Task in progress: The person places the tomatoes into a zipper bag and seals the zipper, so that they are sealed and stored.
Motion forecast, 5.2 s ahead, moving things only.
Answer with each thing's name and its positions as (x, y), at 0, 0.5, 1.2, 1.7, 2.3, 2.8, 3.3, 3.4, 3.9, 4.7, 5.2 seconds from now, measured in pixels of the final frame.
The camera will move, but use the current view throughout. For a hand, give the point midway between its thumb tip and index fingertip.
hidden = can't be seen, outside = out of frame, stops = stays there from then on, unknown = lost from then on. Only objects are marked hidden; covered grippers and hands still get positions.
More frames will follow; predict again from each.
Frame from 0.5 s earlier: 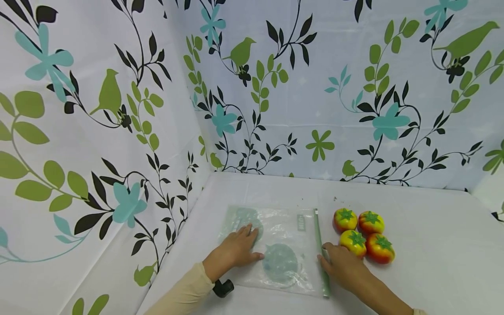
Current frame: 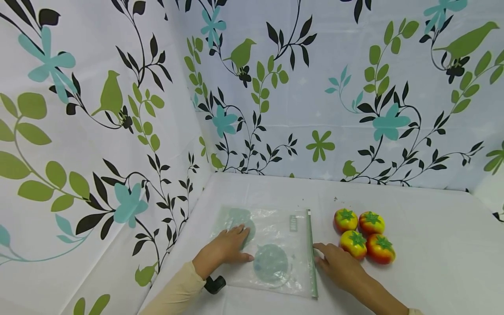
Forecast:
left hand: (247, 243) (266, 236) (300, 233) (301, 234) (291, 233) (278, 229) (267, 231) stops
right hand: (309, 255) (307, 254) (307, 252) (307, 252) (305, 254) (305, 253) (306, 254) (306, 254) (307, 254) (325, 237) (378, 237)

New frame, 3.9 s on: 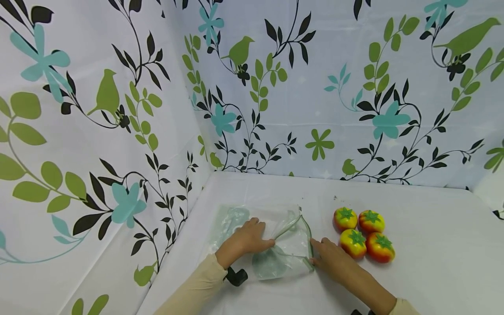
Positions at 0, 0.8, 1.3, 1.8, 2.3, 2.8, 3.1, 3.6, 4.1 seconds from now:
right hand: (306, 253) (324, 236) (378, 236) (386, 244) (384, 245) (382, 246) (381, 247) (380, 247) (384, 245)

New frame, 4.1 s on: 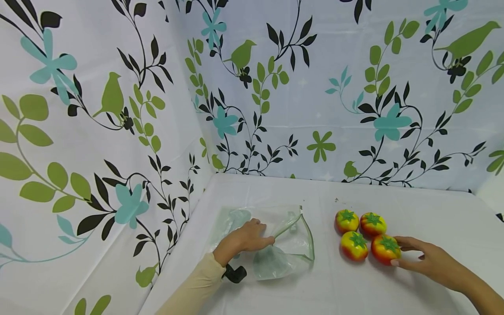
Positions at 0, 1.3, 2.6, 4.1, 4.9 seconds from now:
red and yellow tomato: (386, 249) (337, 228) (298, 242) (282, 234) (276, 229)
right hand: (386, 247) (336, 230) (297, 243) (281, 245) (275, 240)

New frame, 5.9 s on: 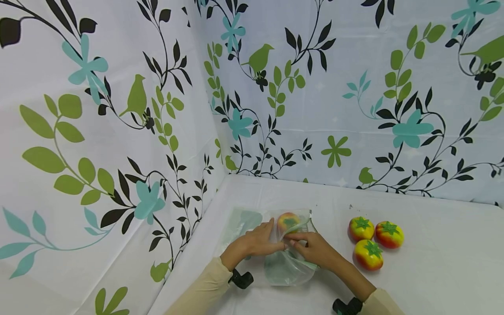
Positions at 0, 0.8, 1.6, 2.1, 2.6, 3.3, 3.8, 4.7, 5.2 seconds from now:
red and yellow tomato: (389, 234) (389, 234) (389, 234) (389, 234) (389, 234) (390, 235) (391, 235) (394, 227) (381, 218)
right hand: (283, 240) (295, 239) (359, 210) (386, 215) (396, 228) (390, 233) (390, 234) (394, 227) (381, 219)

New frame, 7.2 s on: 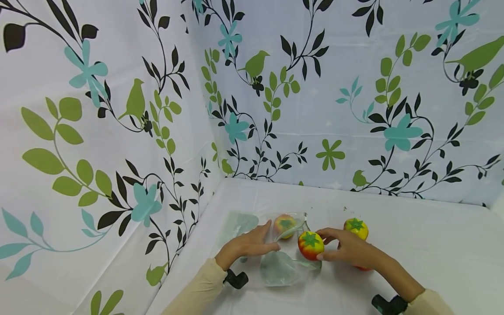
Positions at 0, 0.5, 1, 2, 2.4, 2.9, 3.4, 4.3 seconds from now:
red and yellow tomato: (311, 245) (302, 250) (297, 252) (284, 249) (280, 247) stops
right hand: (311, 244) (303, 249) (299, 251) (293, 254) (288, 253) (286, 253) (292, 251) (352, 218)

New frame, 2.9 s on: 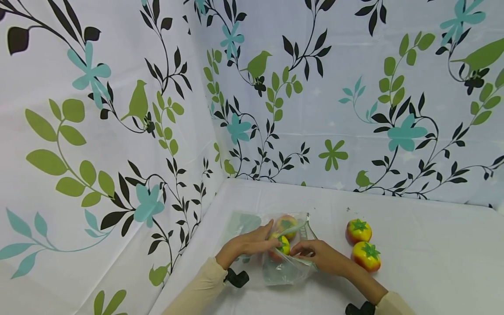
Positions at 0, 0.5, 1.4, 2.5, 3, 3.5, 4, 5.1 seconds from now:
red and yellow tomato: (366, 256) (366, 256) (366, 256) (366, 256) (367, 257) (367, 257) (366, 258) (350, 253)
right hand: (289, 254) (294, 251) (355, 219) (373, 254) (370, 254) (367, 255) (367, 256) (350, 253)

